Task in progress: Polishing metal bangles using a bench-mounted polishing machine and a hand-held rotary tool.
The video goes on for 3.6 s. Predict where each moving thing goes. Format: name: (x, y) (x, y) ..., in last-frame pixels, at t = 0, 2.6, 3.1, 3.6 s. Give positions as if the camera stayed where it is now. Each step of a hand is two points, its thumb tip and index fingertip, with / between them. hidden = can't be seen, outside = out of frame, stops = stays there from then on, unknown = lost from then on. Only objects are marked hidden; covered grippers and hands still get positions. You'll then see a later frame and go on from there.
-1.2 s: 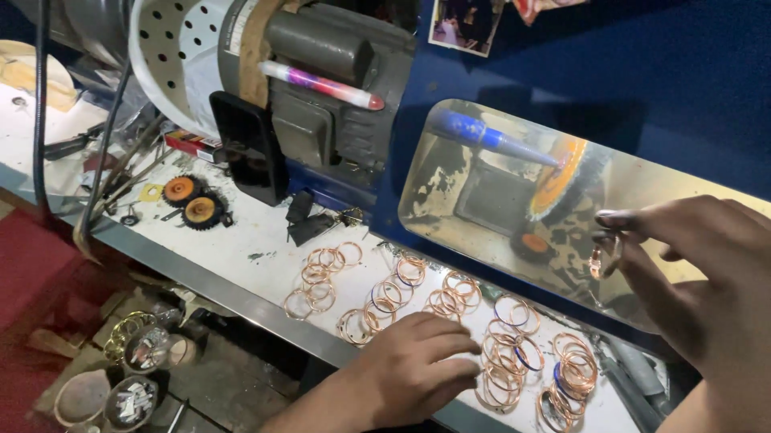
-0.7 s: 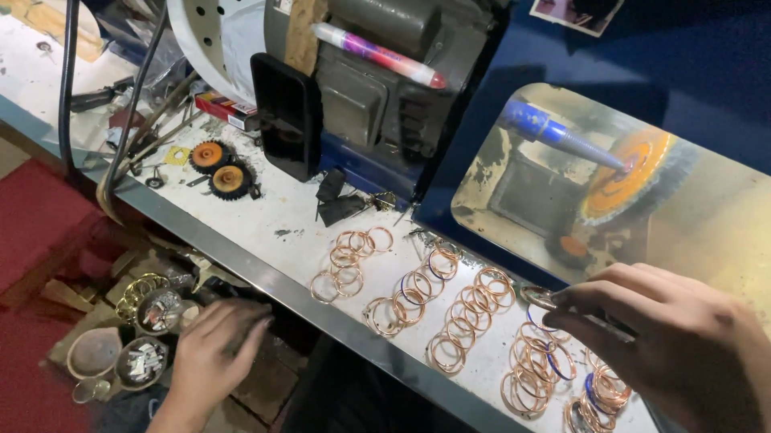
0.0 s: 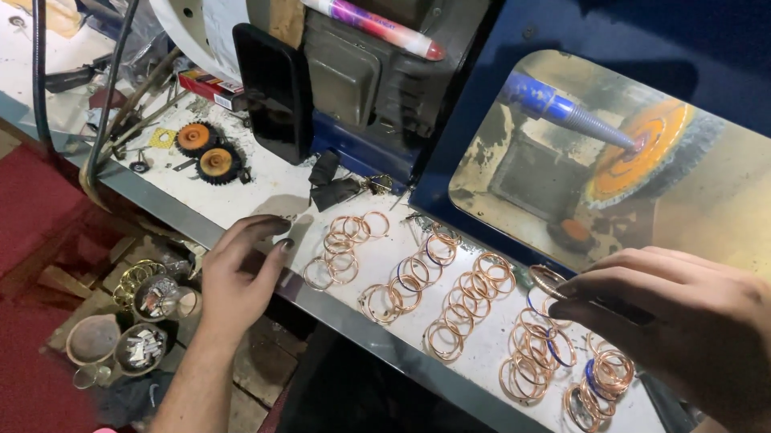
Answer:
ornate rose-gold bangle: (548, 283) (561, 274) hidden hidden
rotary handpiece with yellow hose: hidden hidden (155, 411) (177, 392)

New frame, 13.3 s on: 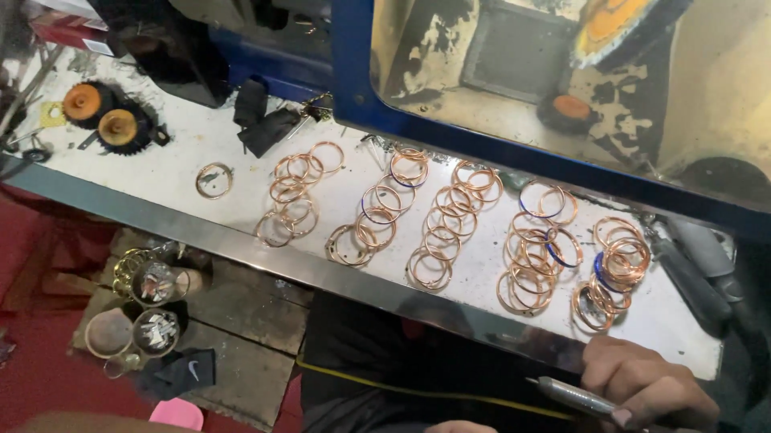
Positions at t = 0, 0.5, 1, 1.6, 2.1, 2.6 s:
rotary handpiece with yellow hose: (581, 399) outside outside outside hidden hidden
bunch of blue and copper bangles: (620, 265) (620, 265) (629, 267) (608, 260) (650, 257) (630, 231)
right hand: (632, 426)/(623, 419) outside outside (688, 431)/(595, 422) (654, 422)/(607, 419) (606, 387)/(583, 411)

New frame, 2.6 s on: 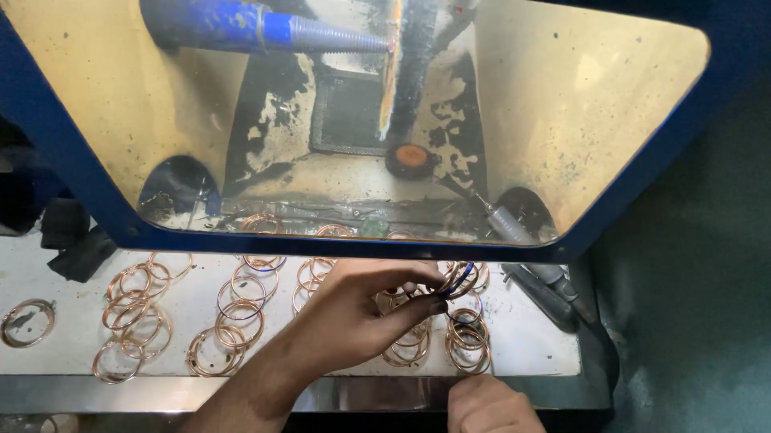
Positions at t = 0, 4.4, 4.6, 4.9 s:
rose-gold bangle: hidden (202, 411) (205, 411) (229, 419)
left hand: (443, 304)/(448, 289) outside/(207, 432) outside/(172, 392) outside/(198, 398)

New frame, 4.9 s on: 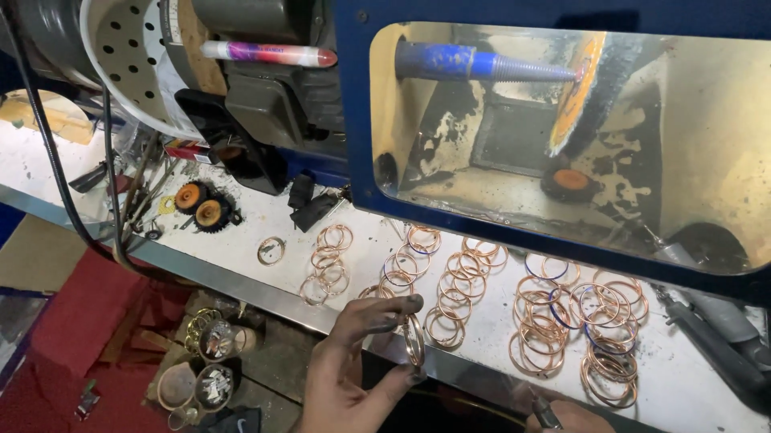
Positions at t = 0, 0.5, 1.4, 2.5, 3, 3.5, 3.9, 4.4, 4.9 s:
ornate rose-gold bangle: (271, 250) (271, 250) (271, 250) (271, 250) (271, 250) (268, 264) (446, 352) (484, 368) (495, 383)
rotary handpiece with yellow hose: (547, 416) (541, 423) (548, 422) hidden hidden hidden (575, 417) (578, 423) (580, 427)
rose-gold bangle: (413, 340) (409, 338) (385, 340) hidden hidden hidden (506, 393) (510, 387) (511, 393)
left hand: (417, 360)/(398, 317) (414, 363)/(386, 315) (384, 365)/(378, 355) (483, 425)/(515, 417) (256, 260)/(243, 243) (261, 260)/(259, 263) (431, 378)/(422, 344) (485, 402)/(485, 378) (499, 418)/(490, 386)

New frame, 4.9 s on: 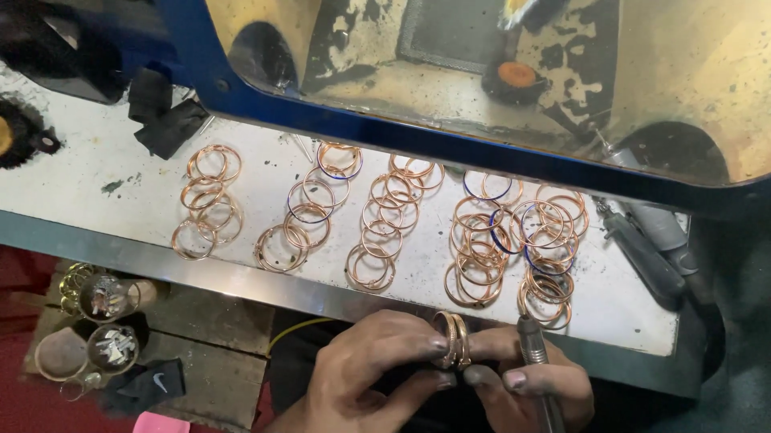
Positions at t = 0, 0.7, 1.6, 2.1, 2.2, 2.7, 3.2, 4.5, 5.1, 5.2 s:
ornate rose-gold bangle: (447, 340) (444, 340) (435, 352) (433, 353) stops
rose-gold bangle: (461, 340) (456, 340) (446, 354) (445, 355) (444, 353) (439, 347) (439, 356) (443, 359) (441, 354) (441, 353)
left hand: (450, 377)/(441, 347) (457, 374)/(436, 335) (440, 383)/(424, 343) (438, 388)/(414, 341) (437, 385)/(412, 338) (435, 378)/(405, 330) (439, 387)/(423, 358) (439, 393)/(428, 359) (443, 389)/(430, 356) (442, 388)/(431, 356)
right hand: (474, 367)/(515, 381) (481, 362)/(517, 369) (465, 364)/(505, 372) (461, 369)/(511, 380) (454, 368)/(513, 383) (454, 373)/(502, 395) (450, 398)/(502, 401) (468, 408)/(476, 390) (449, 394)/(498, 408) (444, 391)/(488, 408)

